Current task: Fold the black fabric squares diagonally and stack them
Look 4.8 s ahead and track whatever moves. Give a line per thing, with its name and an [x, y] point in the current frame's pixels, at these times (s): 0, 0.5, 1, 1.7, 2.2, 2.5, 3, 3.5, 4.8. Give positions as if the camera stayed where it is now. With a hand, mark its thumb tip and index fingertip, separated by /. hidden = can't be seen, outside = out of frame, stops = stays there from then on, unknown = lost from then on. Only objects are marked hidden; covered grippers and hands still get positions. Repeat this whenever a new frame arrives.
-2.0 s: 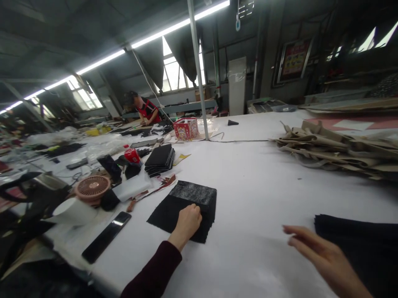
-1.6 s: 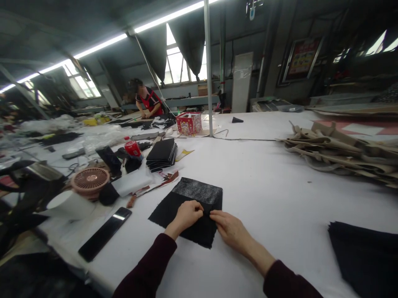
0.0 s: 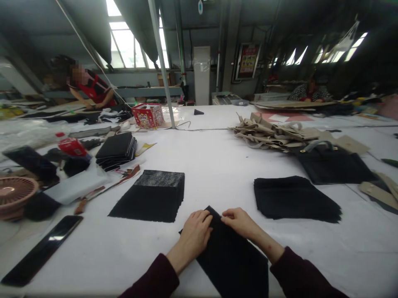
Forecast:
black fabric square: [228, 255] [218, 247] [216, 242] [216, 240] [216, 240] [216, 242] [217, 241] [216, 244] [220, 247]
left hand: [209, 228]/[215, 218] [209, 219]/[215, 213] [207, 218]/[217, 208] [207, 218]/[214, 207] [207, 214]/[210, 202] [205, 214]/[213, 204] [205, 210]/[215, 201] [205, 213]/[219, 205] [214, 223]/[229, 215]
right hand: [222, 219]/[222, 224] [222, 215]/[216, 212] [220, 218]/[214, 211] [219, 219]/[214, 212] [219, 219]/[213, 212] [219, 218]/[213, 212] [222, 211]/[216, 207] [225, 218]/[219, 212] [239, 235]/[232, 226]

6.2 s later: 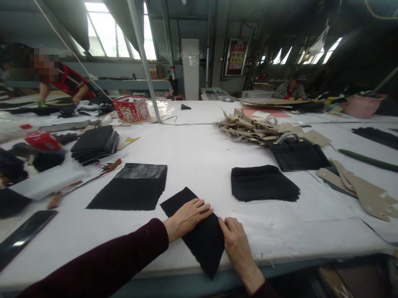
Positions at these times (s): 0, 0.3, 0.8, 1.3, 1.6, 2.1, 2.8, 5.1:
black fabric square: [198, 228] [199, 228] [199, 228] [197, 227] [196, 225] [212, 215] [259, 184] [260, 183]
black fabric square: [133, 187] [133, 187] [133, 187] [133, 187] [133, 187] [133, 187] [133, 187] [78, 209]
left hand: [203, 217]/[215, 212] [205, 220]/[219, 215] [206, 222]/[222, 218] [199, 216]/[214, 210] [191, 197]/[196, 196] [202, 210]/[207, 205] [244, 174]/[243, 171] [81, 180]/[81, 181]
right hand: [225, 228]/[218, 219] [227, 231]/[220, 220] [238, 239]/[228, 229] [224, 232]/[220, 222] [225, 225]/[220, 219] [237, 228]/[232, 220] [269, 169]/[263, 162] [168, 190]/[167, 191]

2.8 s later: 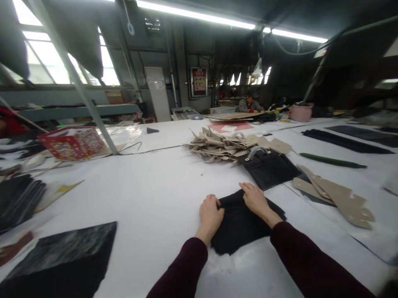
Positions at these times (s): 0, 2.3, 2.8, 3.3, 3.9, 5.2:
black fabric square: [65, 262] outside outside outside outside outside
left hand: [222, 209]/[221, 206] outside outside outside/[154, 289] [145, 288]/[160, 263] [145, 281]/[150, 258]
right hand: [249, 194]/[241, 186] [94, 297]/[100, 290] [167, 283]/[173, 295] [165, 274]/[160, 268] [164, 280]/[157, 267] [163, 282]/[156, 269]

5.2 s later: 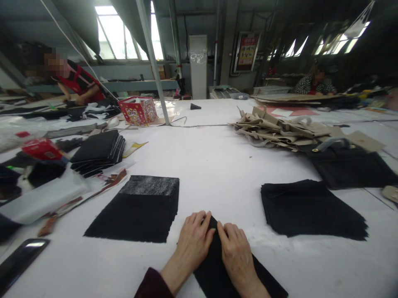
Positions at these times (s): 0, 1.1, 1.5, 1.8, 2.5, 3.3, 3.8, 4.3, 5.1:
black fabric square: [220, 265] [226, 281] [228, 287] [229, 290] [233, 291] [235, 293] [236, 290] [237, 292] [232, 287]
left hand: [210, 228]/[212, 213] [208, 234]/[221, 220] [213, 242]/[227, 228] [216, 245]/[232, 233] [225, 256]/[246, 250] [240, 269]/[262, 262] [247, 279]/[268, 271] [245, 281]/[277, 279] [218, 231]/[222, 225]
right hand: [224, 235]/[217, 223] [236, 245]/[227, 234] [243, 254]/[233, 242] [248, 259]/[238, 247] [261, 274]/[250, 262] [276, 289]/[263, 275] [282, 297]/[270, 279] outside [280, 287]/[274, 285]

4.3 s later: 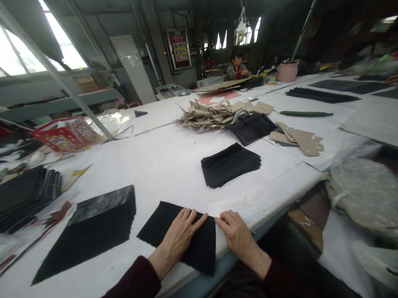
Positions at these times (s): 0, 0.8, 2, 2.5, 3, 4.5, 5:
black fabric square: [183, 236] [177, 233] [231, 160] [206, 167] stops
black fabric square: [92, 230] [92, 230] [92, 230] [92, 230] [94, 227] [104, 265] [174, 244]
left hand: [190, 227]/[208, 214] [167, 206]/[171, 202] [215, 161]/[216, 162] [195, 169]/[192, 164] [115, 216]/[117, 217] [135, 247]/[139, 238] [147, 233]/[150, 225]
right hand: [222, 225]/[215, 223] [208, 217]/[205, 218] [239, 147]/[235, 149] unknown

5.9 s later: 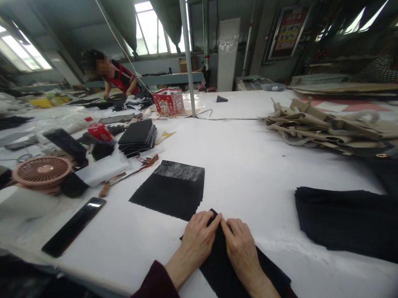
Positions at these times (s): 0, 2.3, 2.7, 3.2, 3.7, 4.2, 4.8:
black fabric square: [227, 263] [209, 254] [216, 258] [232, 273] [238, 275] [241, 274] [246, 278]
left hand: [213, 227]/[223, 215] [217, 218]/[216, 211] [216, 218]/[218, 206] [217, 217]/[222, 209] [217, 218]/[229, 208] [217, 219]/[230, 211] [222, 227]/[237, 218]

